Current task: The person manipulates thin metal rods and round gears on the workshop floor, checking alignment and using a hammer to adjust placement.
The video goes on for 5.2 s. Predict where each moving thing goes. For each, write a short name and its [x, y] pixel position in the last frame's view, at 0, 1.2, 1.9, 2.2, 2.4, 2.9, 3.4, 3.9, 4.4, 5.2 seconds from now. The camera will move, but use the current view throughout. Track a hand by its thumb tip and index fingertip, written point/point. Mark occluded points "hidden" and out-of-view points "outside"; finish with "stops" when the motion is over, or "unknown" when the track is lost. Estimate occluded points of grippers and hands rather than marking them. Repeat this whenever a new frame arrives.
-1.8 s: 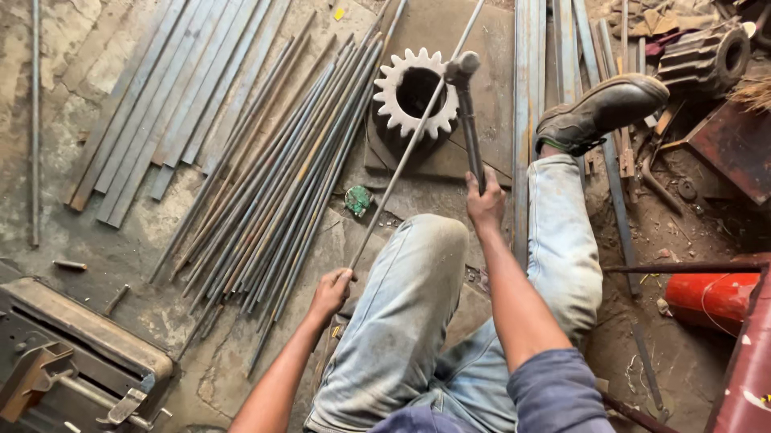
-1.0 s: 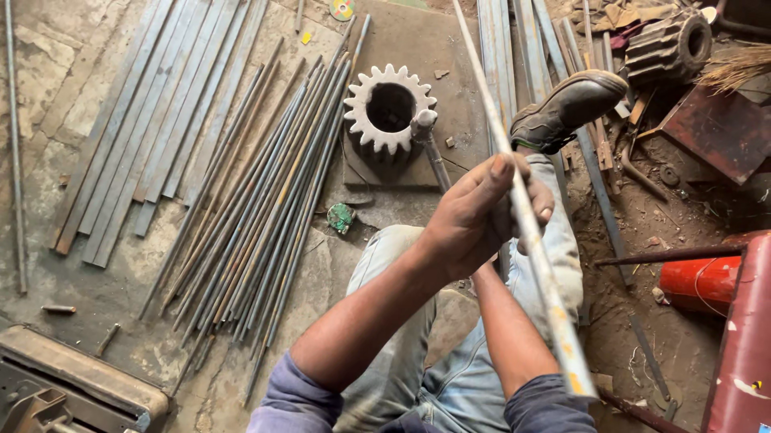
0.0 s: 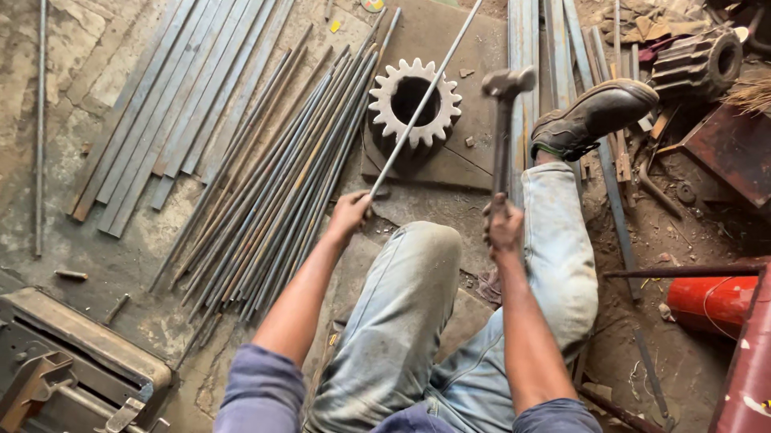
metal hammer: [504, 138] [464, 101] [486, 236] [486, 237] [478, 234] [487, 229] [496, 219] [496, 213] stops
thin round metal rod: [422, 108] [363, 226] [226, 180] [146, 169] [138, 163] [98, 104] stops
thin round metal rod: [336, 172] [336, 172] [336, 172] [336, 172] [336, 172] [336, 172] [336, 172] [336, 172] [347, 150] [356, 134]
left hand: [370, 199]/[374, 199] [289, 354]/[286, 349] [290, 310]/[281, 314] [250, 215]/[251, 216] [234, 213]/[241, 221] [149, 165]/[138, 160] [322, 246]/[317, 246] [318, 245]/[317, 249] [307, 253]/[300, 250] [316, 230]/[316, 233]
right hand: [502, 196]/[487, 216] [469, 143]/[475, 155] [471, 254]/[480, 265] [474, 259]/[480, 270] [468, 260]/[473, 269] [483, 260]/[486, 271] [514, 229]/[527, 219] [510, 221]/[520, 215] [507, 224]/[514, 221] [503, 223]/[508, 221]

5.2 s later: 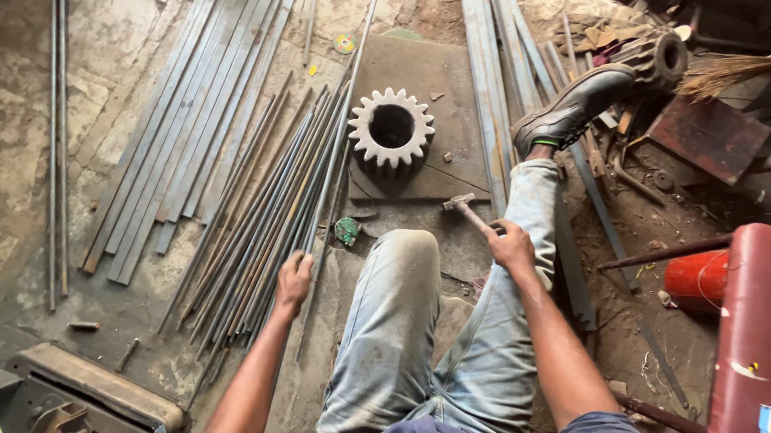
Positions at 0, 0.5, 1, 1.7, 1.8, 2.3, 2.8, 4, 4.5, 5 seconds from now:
metal hammer: [476, 220] [476, 220] [473, 219] [469, 217] [468, 246] [490, 197] [458, 143] [452, 189] [455, 189] [481, 182]
thin round metal rod: [336, 162] [409, 173] [524, 152] [485, 153] [443, 179] [411, 153] [428, 123] [487, 142] [498, 145] [409, 169]
left hand: [309, 255]/[311, 259] [390, 218]/[402, 218] [540, 200]/[558, 161] [473, 220]/[521, 202] [426, 239]/[449, 249] [372, 240]/[371, 253] [401, 185]/[400, 192] [479, 159]/[503, 179] [490, 170]/[516, 179] [389, 226]/[391, 235]
right hand: [485, 229]/[491, 227] [481, 226]/[487, 226] [486, 211]/[491, 215] [480, 237]/[466, 248] [469, 252]/[457, 266] [480, 257]/[478, 266] [467, 196]/[467, 197] [465, 234]/[466, 247] [466, 235]/[465, 251] [484, 232]/[477, 244]

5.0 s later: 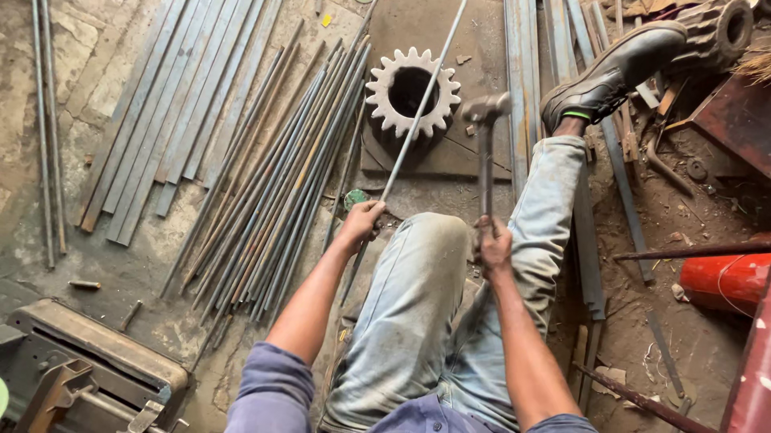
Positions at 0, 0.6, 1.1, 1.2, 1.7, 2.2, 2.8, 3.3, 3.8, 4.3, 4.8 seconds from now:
metal hammer: [485, 162] [447, 112] [445, 121] [462, 121] [451, 157] [450, 139] [456, 146] [491, 126] [459, 109] [460, 154] [452, 146]
thin round metal rod: [407, 144] [403, 158] [401, 146] [402, 142] [430, 169] [524, 170] [472, 172] [398, 150] [399, 162] [398, 177] [532, 181]
left hand: [383, 206]/[385, 215] [372, 226]/[378, 238] [346, 282]/[343, 281] [347, 284]/[344, 283] [420, 180]/[438, 195] [502, 138]/[526, 160] [456, 199]/[486, 190] [365, 235]/[368, 245] [359, 265]/[362, 275] [366, 256]/[380, 266] [510, 148]/[545, 161]
right hand: [485, 216]/[476, 228] [462, 163]/[459, 170] [463, 168]/[461, 174] [469, 176]/[469, 180] [462, 199]/[467, 206] [469, 198]/[478, 187] [472, 202]/[473, 208] [501, 191]/[487, 194] [474, 163]/[472, 157] [471, 202]/[480, 206] [469, 206]/[476, 204]

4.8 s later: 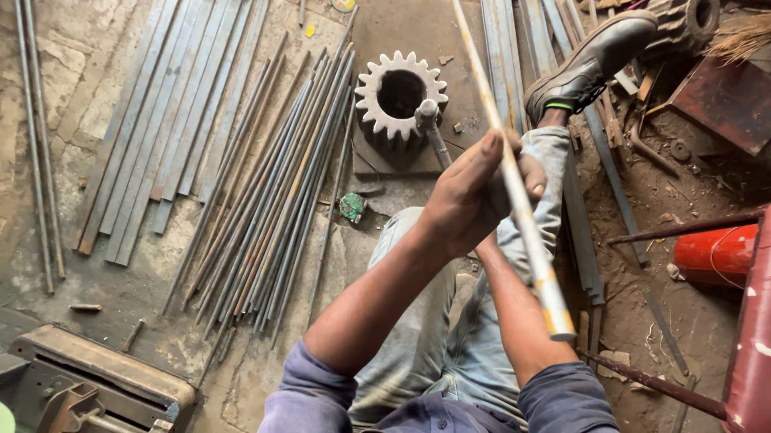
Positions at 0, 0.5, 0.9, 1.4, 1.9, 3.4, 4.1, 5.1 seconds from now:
metal hammer: [438, 144] [431, 145] [465, 143] [454, 101] [451, 151] [472, 160] [447, 114] [441, 199]
thin round metal rod: [510, 166] [503, 165] [381, 170] [389, 174] [387, 186] [415, 175] [385, 169] [430, 126]
left hand: [487, 136]/[521, 147] [478, 137]/[509, 157] [370, 212]/[374, 225] [372, 219]/[381, 228] [387, 208]/[384, 224] [415, 173]/[429, 182] [334, 284]/[344, 287] [415, 239]/[427, 200]
right hand: [458, 202]/[466, 199] [455, 208]/[464, 201] [483, 199]/[470, 212] [464, 153]/[462, 164] [465, 191]/[471, 203] [485, 202]/[479, 224] [465, 161]/[466, 172] [438, 228]/[440, 220]

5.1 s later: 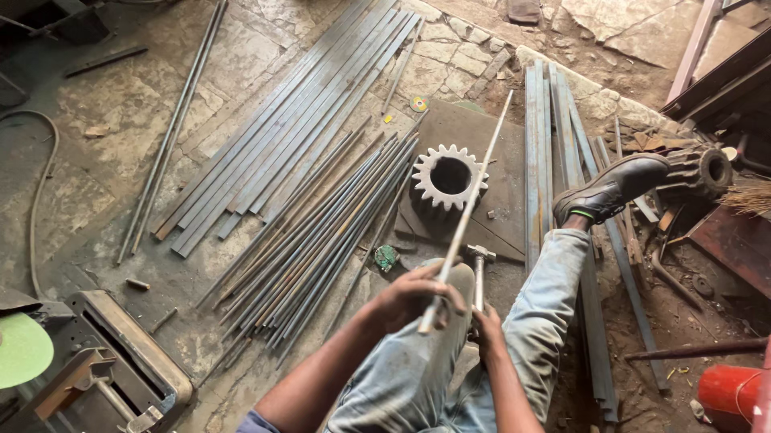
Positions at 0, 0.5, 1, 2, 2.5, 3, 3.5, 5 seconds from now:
metal hammer: [479, 283] [481, 270] [489, 271] [496, 285] [489, 298] [512, 258] [495, 185] [499, 319]
thin round metal rod: [471, 204] [508, 217] [536, 216] [558, 208] [452, 217] [478, 177] [488, 164] [430, 174]
left hand: [439, 290]/[458, 264] [489, 311]/[516, 268] [526, 305]/[551, 266] [559, 250]/[585, 284] [358, 333]/[360, 346] [435, 234]/[430, 240] [459, 208]/[452, 217] [352, 289]/[343, 297]
right hand: [471, 308]/[475, 302] [496, 306]/[489, 299] [514, 312]/[503, 312] [529, 315]/[531, 306] [488, 311]/[477, 325] [500, 308]/[495, 313] [498, 242]/[504, 235] [629, 296]/[638, 256]

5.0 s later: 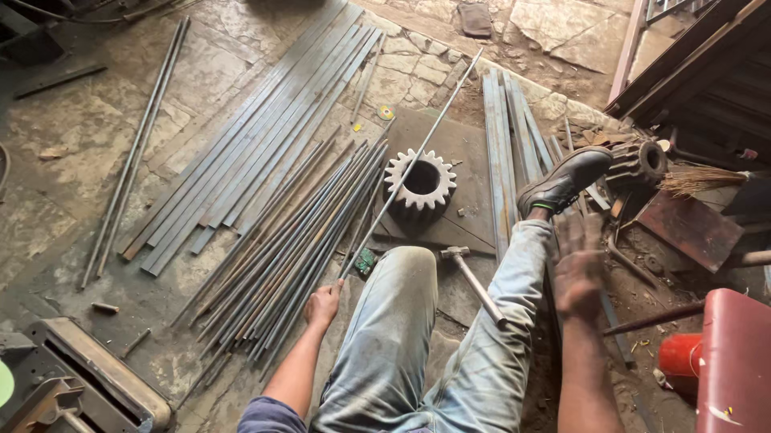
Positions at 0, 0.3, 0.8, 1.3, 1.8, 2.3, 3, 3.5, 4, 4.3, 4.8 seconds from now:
metal hammer: [476, 283] [476, 283] [476, 283] [476, 279] [477, 280] [473, 270] [479, 254] [467, 241] [469, 241] [471, 262] [473, 289]
thin round metal rod: [410, 166] [410, 169] [414, 170] [417, 164] [414, 163] [409, 173] [452, 179] [485, 151] [488, 148] [480, 145] [430, 182]
left hand: [343, 278]/[335, 289] [347, 281]/[340, 297] [350, 281]/[340, 305] [351, 283]/[343, 296] [344, 278]/[343, 273] [349, 283]/[348, 286] [435, 261]/[452, 273] [492, 189]/[507, 210] [495, 187]/[514, 214] [481, 195]/[503, 211] [368, 292]/[367, 306]
right hand: [587, 252]/[595, 219] [728, 308]/[706, 215] [745, 304]/[709, 219] [485, 300]/[496, 281] [485, 311]/[492, 293] [487, 280]/[488, 272] [476, 248]/[483, 243] [522, 256]/[528, 247] [523, 255]/[533, 245] [503, 253]/[513, 243] [471, 299]/[466, 309]

